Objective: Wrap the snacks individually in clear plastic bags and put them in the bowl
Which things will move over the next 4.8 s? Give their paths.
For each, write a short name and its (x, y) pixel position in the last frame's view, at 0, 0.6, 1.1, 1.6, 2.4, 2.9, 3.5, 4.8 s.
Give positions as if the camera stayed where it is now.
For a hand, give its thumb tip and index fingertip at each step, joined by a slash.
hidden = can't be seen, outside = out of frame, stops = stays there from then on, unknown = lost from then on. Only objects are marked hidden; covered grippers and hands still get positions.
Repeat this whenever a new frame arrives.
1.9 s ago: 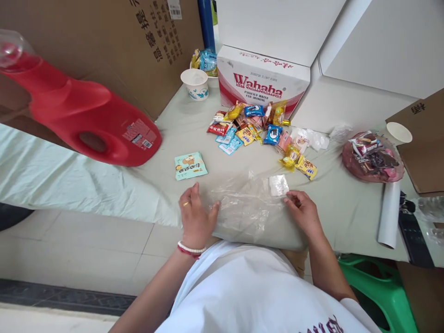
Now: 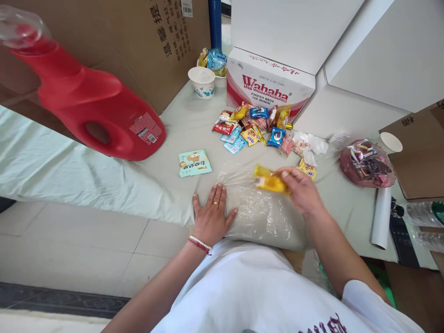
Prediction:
clear plastic bag: (258, 209) (250, 202) (251, 204) (250, 192) (252, 201) (265, 198) (261, 197) hidden
long yellow snack packet: (271, 181) (250, 197) (255, 198) (255, 198) (251, 199) (257, 194) (261, 197) hidden
left hand: (235, 208)/(228, 186) (230, 208)/(224, 187) (223, 236)/(231, 213) (222, 188)/(217, 195) (227, 183)/(224, 180) (249, 196)/(254, 195) (250, 198)/(255, 189) (231, 210)/(228, 204)
right hand: (283, 171)/(278, 171) (253, 203)/(246, 192) (269, 239)/(264, 230) (277, 190)/(274, 190) (253, 191)/(246, 191) (252, 214)/(238, 208) (265, 195)/(259, 194) (377, 134)/(371, 144)

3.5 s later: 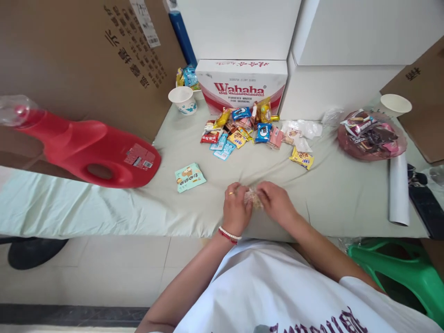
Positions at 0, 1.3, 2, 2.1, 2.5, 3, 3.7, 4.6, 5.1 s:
clear plastic bag: (254, 197) hidden (382, 118) stops
long yellow snack packet: (254, 197) hidden (380, 118) stops
clear plastic bag: (302, 145) (302, 145) (297, 143) (298, 141) (266, 183) (260, 198) (268, 206) (250, 196) (259, 194)
left hand: (246, 200)/(249, 191) (230, 215)/(227, 210) (227, 217)/(229, 214) (224, 218)/(226, 215) (250, 200)/(251, 198) (254, 198)/(258, 200) (249, 201)/(248, 203) (241, 204)/(242, 210) (249, 199)/(244, 201)
right hand: (259, 194)/(254, 194) (370, 101)/(368, 113) (294, 141)/(299, 143) (296, 139)/(298, 142) (274, 182)/(270, 178) (259, 195)/(261, 197) (277, 194)/(282, 202) (258, 196)/(261, 198) (273, 204)/(268, 205)

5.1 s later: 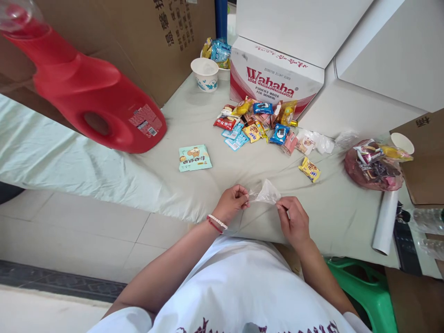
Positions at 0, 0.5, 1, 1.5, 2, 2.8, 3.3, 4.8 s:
clear plastic bag: (266, 193) (252, 203) (244, 210) (252, 197) (262, 215) (257, 206) (250, 198) (255, 205)
left hand: (254, 196)/(248, 197) (251, 193)/(254, 182) (251, 190)/(249, 195) (239, 180)/(239, 191) (260, 192)/(265, 196) (236, 184)/(249, 183) (227, 182)/(238, 180) (245, 170)/(242, 175)
right hand: (279, 207)/(274, 206) (287, 208)/(279, 205) (275, 199)/(274, 199) (276, 201)/(276, 202) (313, 186)/(310, 192) (299, 205)/(285, 198) (288, 184)/(289, 184) (284, 171)/(269, 167)

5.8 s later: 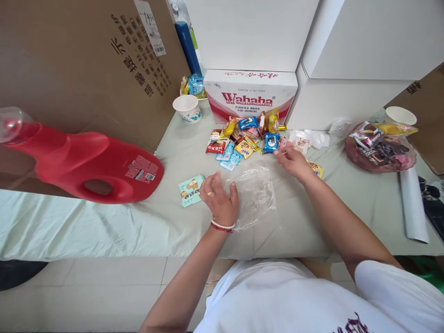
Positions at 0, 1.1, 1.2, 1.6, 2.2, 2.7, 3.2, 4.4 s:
clear plastic bag: (254, 198) (252, 209) (250, 207) (253, 206) (262, 208) (269, 210) (269, 214) (252, 195)
reddish-brown snack packet: hidden hidden hidden (261, 126) (261, 126) (270, 133) (269, 195) (261, 197)
left hand: (234, 183)/(222, 172) (242, 197)/(235, 183) stops
right hand: (272, 156)/(276, 156) (255, 193)/(257, 189) (261, 190)/(268, 186) (271, 189)/(269, 186) (269, 142)/(275, 145) (278, 135)/(278, 136) (272, 187)/(272, 192) (271, 190)/(268, 192)

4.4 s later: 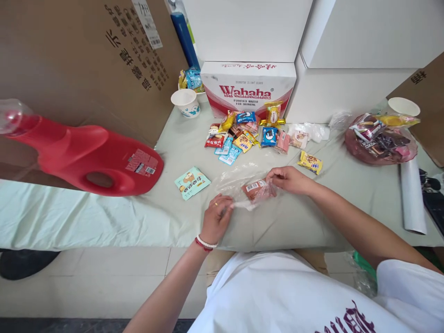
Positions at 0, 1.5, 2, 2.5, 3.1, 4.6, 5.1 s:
clear plastic bag: (250, 188) (238, 190) (243, 195) (244, 195) (267, 187) (360, 159) (404, 132)
reddish-brown snack packet: (259, 190) (247, 188) (251, 195) (253, 193) (267, 187) (360, 159) (404, 132)
left hand: (231, 205)/(235, 207) (239, 205)/(254, 194) (227, 183)/(223, 178) (234, 195)/(231, 197) (256, 188)/(258, 185) (247, 206)/(238, 196) (226, 224)/(230, 216)
right hand: (269, 182)/(266, 185) (254, 192)/(253, 194) (258, 197)/(244, 201) (258, 198)/(246, 200) (268, 184)/(267, 173) (356, 168)/(367, 157) (409, 131)/(404, 129)

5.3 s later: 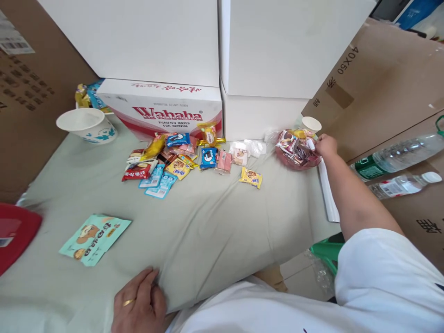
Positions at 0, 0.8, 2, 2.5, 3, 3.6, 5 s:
clear plastic bag: (257, 148) hidden (203, 246) (214, 247) (214, 250) (224, 243) (232, 229)
left hand: (156, 285)/(161, 271) (151, 288)/(154, 281) (199, 250)/(206, 247) (192, 258)/(194, 258) (201, 258)/(203, 260) (174, 251)/(176, 259) (223, 223)/(226, 227)

